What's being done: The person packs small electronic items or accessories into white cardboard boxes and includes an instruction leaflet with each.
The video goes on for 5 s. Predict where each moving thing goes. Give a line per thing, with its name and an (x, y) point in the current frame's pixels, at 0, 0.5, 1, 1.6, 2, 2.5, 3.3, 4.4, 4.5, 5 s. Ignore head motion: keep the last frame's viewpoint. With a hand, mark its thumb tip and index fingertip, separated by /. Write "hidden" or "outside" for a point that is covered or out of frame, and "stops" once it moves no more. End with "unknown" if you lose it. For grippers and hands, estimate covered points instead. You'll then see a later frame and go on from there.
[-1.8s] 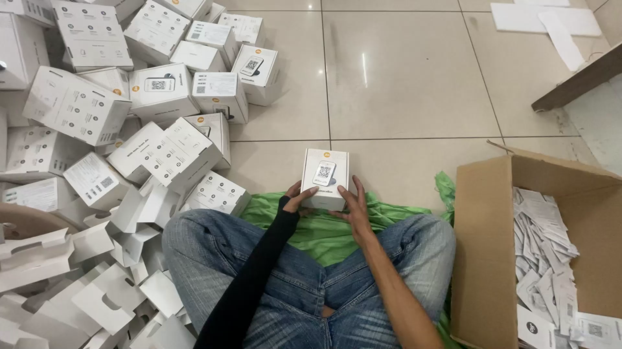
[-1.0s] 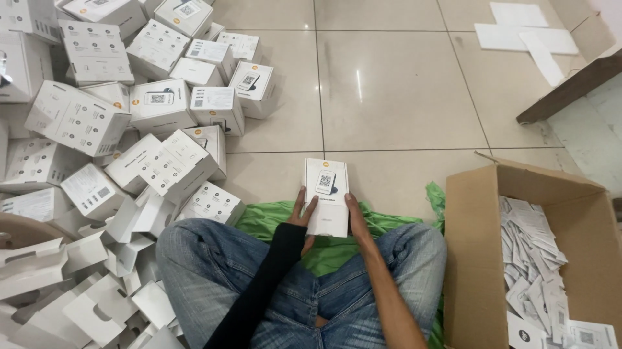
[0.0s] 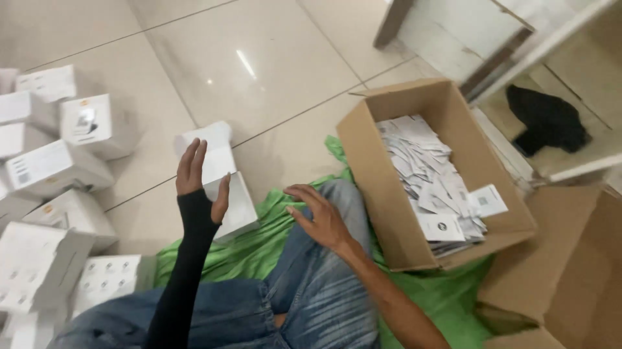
white instruction leaflets: hidden hidden (432, 142) (418, 134) (415, 130) (416, 124) (415, 132) (384, 141) (347, 155) (226, 206)
left hand: (225, 177)/(203, 142) (392, 150)/(407, 115) (434, 145)/(428, 138) (414, 145)/(413, 128) (413, 114)/(422, 131) (406, 135)/(409, 122) (410, 127)/(410, 125) (375, 127)/(380, 123) (347, 146)/(346, 140) (219, 195)/(215, 190)
right hand: (290, 207)/(288, 188) (456, 154)/(460, 142) (456, 170)/(461, 162) (456, 180)/(469, 160) (459, 151)/(452, 145) (443, 155)/(445, 146) (461, 153)/(462, 143) (407, 142)/(409, 134) (359, 155)/(361, 146) (239, 211)/(238, 183)

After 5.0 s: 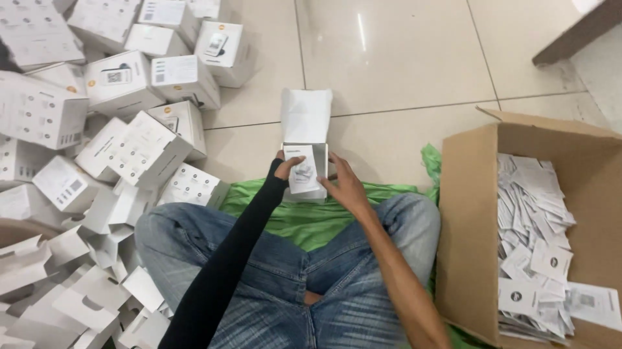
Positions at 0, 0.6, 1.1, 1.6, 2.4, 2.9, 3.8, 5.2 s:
folded white cardboard insert with slot: hidden hidden (40, 347) outside (269, 188) (266, 181) (293, 168) hidden
left hand: (301, 156)/(297, 150) (286, 189)/(259, 167) outside outside (264, 189)/(259, 171) (251, 185)/(252, 170) (286, 162)/(287, 154) outside
right hand: (321, 179)/(330, 151) (283, 177)/(284, 151) (65, 327)/(27, 310) (64, 345)/(48, 334) (306, 182)/(300, 171) (290, 188)/(288, 162) (306, 164)/(303, 154) outside

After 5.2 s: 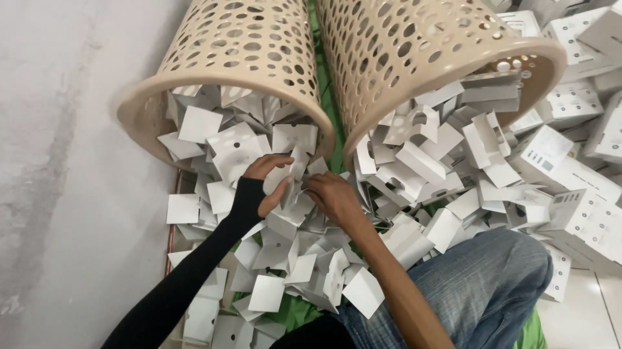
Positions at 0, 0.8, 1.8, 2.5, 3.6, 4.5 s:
white cardboard tray with round hole: (292, 179) outside outside outside hidden hidden
left hand: (290, 180)/(293, 163) outside outside outside outside outside
right hand: (309, 197)/(305, 185) outside outside outside outside outside

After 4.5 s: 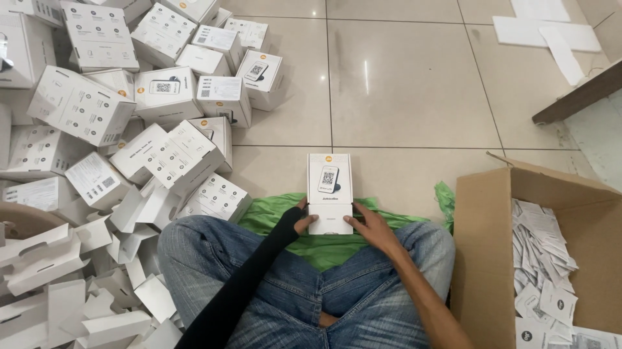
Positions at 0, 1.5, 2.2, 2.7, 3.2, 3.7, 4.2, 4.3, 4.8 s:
white product box with QR code picture: (329, 192) (335, 176) hidden hidden hidden hidden hidden hidden hidden
white product box with QR code picture: (218, 200) (218, 200) (218, 200) (218, 200) (226, 195) (258, 177) (318, 179) (319, 186) (321, 196)
left hand: (316, 217)/(309, 195) (327, 208)/(325, 206) (317, 195)/(319, 152) (224, 187)/(211, 153) (235, 215)/(211, 179) (260, 208)/(242, 158) (297, 171)/(285, 158) (305, 187)/(289, 174) (312, 205)/(296, 196)
right hand: (346, 218)/(352, 202) (336, 228)/(338, 218) (321, 200)/(324, 160) (253, 220)/(253, 180) (234, 207)/(249, 194) (277, 187)/(275, 181) (343, 199)/(352, 182) (346, 199)/(349, 186) (344, 206)/(346, 199)

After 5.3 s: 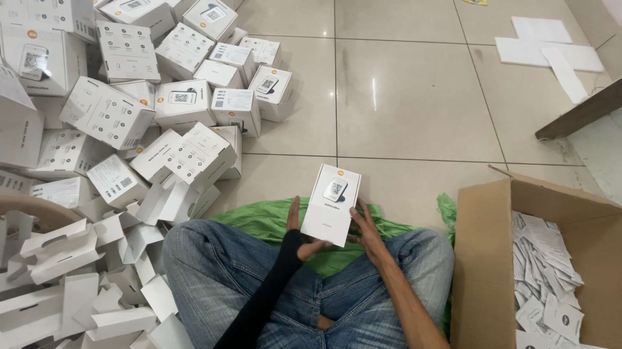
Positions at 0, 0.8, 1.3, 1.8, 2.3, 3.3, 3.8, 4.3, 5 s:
white product box with QR code picture: (331, 204) (322, 189) (326, 182) stops
white instruction leaflets: hidden hidden hidden hidden hidden (565, 192) (577, 228) (572, 208) (434, 202)
left hand: (326, 238)/(294, 200) (302, 140)/(296, 106) (317, 186)/(320, 148) (435, 202)/(454, 170) (555, 218)/(593, 197) (557, 188)/(557, 181) (581, 206)/(582, 206) (568, 196)/(571, 177) (427, 199)/(427, 187)
right hand: (353, 209)/(357, 199) (343, 219)/(349, 203) (360, 219)/(369, 200) (541, 245)/(559, 229) (570, 249)/(594, 232) (562, 273)/(575, 259) (609, 253)/(613, 255) (558, 260)/(562, 254) (537, 269)/(538, 263)

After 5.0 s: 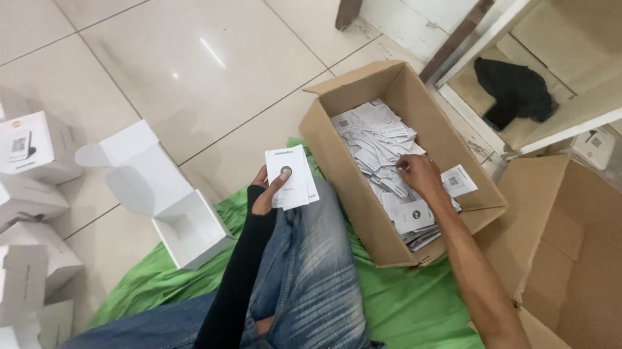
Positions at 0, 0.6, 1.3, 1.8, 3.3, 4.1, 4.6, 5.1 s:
white instruction leaflets: (291, 177) (213, 229) (187, 266) hidden hidden hidden hidden hidden
folded white cardboard insert with slot: outside outside outside outside (184, 232) (219, 216) (202, 234) (203, 237)
left hand: (286, 177)/(282, 164) (209, 231)/(202, 218) (177, 270)/(138, 254) outside (142, 244)/(134, 229) (189, 218)/(189, 212) (176, 240)/(168, 230) (184, 237)/(175, 229)
right hand: (400, 172)/(398, 166) (216, 218)/(213, 205) (176, 257)/(161, 234) outside (228, 253)/(218, 248) (240, 259)/(231, 261) (247, 257)/(228, 258) (217, 231)/(210, 221)

